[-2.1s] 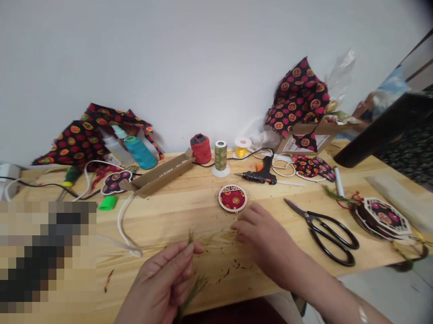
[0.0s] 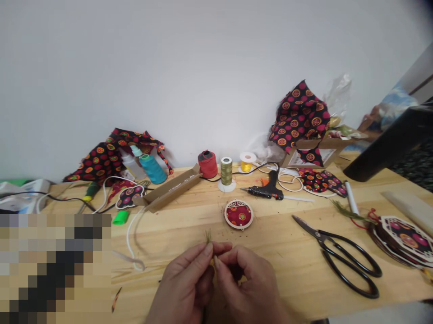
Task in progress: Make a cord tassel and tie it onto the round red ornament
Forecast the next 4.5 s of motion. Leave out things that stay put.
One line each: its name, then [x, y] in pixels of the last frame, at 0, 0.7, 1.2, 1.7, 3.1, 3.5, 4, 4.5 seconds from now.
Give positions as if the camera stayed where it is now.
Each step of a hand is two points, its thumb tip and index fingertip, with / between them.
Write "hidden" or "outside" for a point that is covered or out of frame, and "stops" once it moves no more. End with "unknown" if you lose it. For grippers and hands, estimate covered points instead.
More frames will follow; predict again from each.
bundle of olive green cords: [210, 252] [212, 249] [227, 258] [231, 269] [230, 266] [228, 266] [229, 235] [230, 190]
left hand: [218, 247]/[223, 249] [223, 249]/[222, 251] [235, 258]/[233, 292] [239, 265]/[243, 289] [236, 263]/[235, 280] [233, 258]/[237, 278] [225, 244]/[228, 262] [213, 214]/[220, 218]
right hand: [223, 262]/[218, 275] [232, 259]/[224, 261] [229, 266]/[227, 253] [232, 272]/[232, 266] [230, 261]/[226, 263] [233, 242]/[241, 257] [247, 196]/[263, 212] [250, 151]/[266, 169]

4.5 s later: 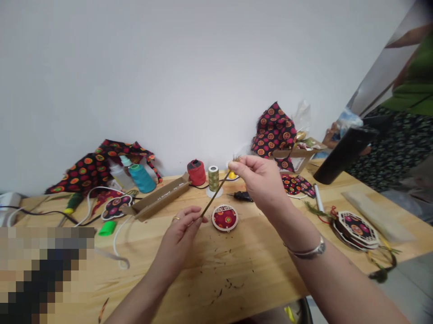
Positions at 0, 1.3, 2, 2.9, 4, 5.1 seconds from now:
bundle of olive green cords: [215, 195] [210, 246] [205, 254] [210, 266] [204, 265] [202, 269]
left hand: [201, 218]/[207, 221] [213, 233]/[212, 238] [209, 230]/[209, 228] [199, 224]/[201, 221] [214, 247]/[211, 251] [207, 230]/[208, 232]
right hand: [230, 163]/[242, 177] [216, 260]/[216, 269] [205, 297]/[208, 297] unknown

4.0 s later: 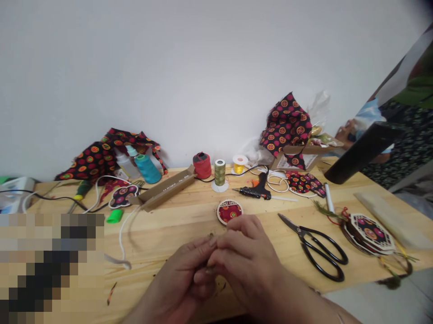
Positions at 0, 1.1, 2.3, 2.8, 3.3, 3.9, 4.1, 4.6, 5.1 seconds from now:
black-handled scissors: [310, 240] [310, 240] [310, 240] [310, 240] [310, 240] [309, 239] [301, 250] [263, 256] [255, 250]
bundle of olive green cords: [210, 261] [207, 263] [206, 233] [197, 250] [195, 258] [200, 256] [202, 258] [204, 252] [208, 245]
left hand: [220, 243]/[217, 247] [213, 225]/[213, 227] [207, 229]/[212, 240] [202, 233]/[207, 243] [197, 232]/[202, 239] [201, 231]/[203, 237] [205, 231]/[208, 238] [205, 238]/[211, 246] [209, 240]/[215, 249]
right hand: [219, 257]/[216, 268] outside [233, 217]/[221, 211] [217, 212]/[215, 218] [298, 235]/[292, 225] [320, 254]/[314, 249] [295, 267]/[290, 260] [259, 252]/[245, 297] [245, 244]/[239, 285]

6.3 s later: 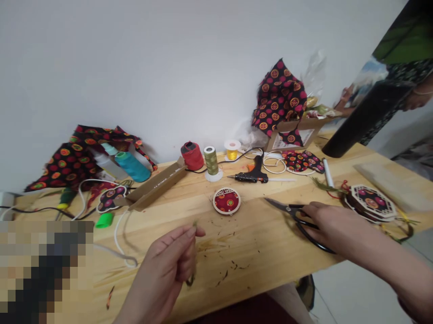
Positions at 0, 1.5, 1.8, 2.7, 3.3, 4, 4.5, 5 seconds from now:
black-handled scissors: [300, 216] [308, 210] stops
bundle of olive green cords: [194, 252] [214, 244] [216, 243] [210, 239] [210, 243] [212, 247] [220, 241] [230, 219]
left hand: [196, 227]/[202, 235] [217, 236]/[213, 258] [221, 241]/[217, 262] [207, 233]/[209, 213] [213, 237]/[212, 213] [214, 239]/[215, 216] [218, 233]/[229, 223] [220, 249]/[227, 254]
right hand: [301, 223]/[305, 223] [216, 237]/[223, 242] [218, 236]/[223, 242] [217, 241]/[220, 244] [214, 255]/[207, 244] [215, 245]/[220, 248] [228, 209]/[237, 219] [247, 176]/[258, 188]

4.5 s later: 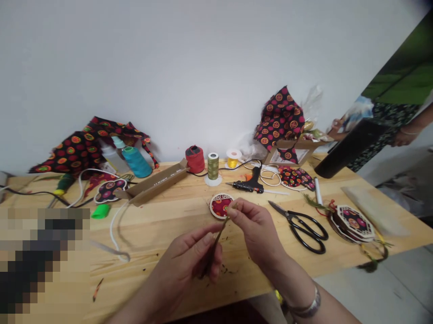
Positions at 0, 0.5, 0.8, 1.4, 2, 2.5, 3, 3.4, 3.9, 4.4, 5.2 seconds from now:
bundle of olive green cords: [216, 241] [228, 222] [242, 204] [225, 218] [222, 219] [209, 233] [200, 226] [216, 227] [220, 236] [223, 235] [221, 230]
left hand: [215, 233]/[225, 226] [214, 249]/[220, 255] [203, 236]/[211, 226] [230, 221]/[233, 237] [221, 227]/[226, 233] [214, 229]/[218, 236] [208, 222]/[211, 227] [216, 228]/[220, 238] [222, 235]/[226, 248] [225, 239]/[226, 249] [218, 228]/[222, 235]
right hand: [227, 212]/[234, 222] [248, 184]/[256, 196] [244, 188]/[253, 200] [234, 186]/[244, 196] [238, 182]/[248, 193] [256, 172]/[256, 178] [251, 257]/[257, 280] [231, 221]/[221, 211] [224, 232]/[221, 237] [228, 227]/[229, 236] [220, 226]/[222, 232]

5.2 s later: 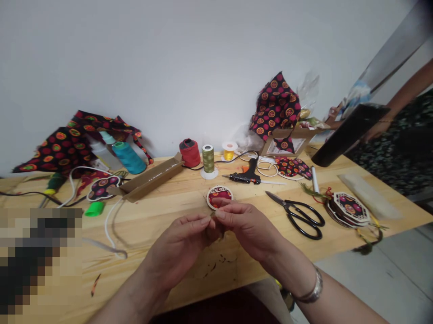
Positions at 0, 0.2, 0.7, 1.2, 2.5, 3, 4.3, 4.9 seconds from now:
left hand: [213, 219]/[216, 226] [212, 219]/[216, 227] [212, 222]/[216, 229] [210, 221]/[213, 227] [216, 221]/[218, 228] [215, 222]/[216, 228] [227, 222]/[218, 202] [218, 214]/[217, 214]
right hand: [214, 216]/[217, 223] [213, 216]/[214, 224] [213, 216]/[216, 223] [216, 204]/[211, 213] [222, 212]/[219, 214] [225, 205]/[224, 208] [230, 207]/[223, 216] [229, 207]/[223, 215]

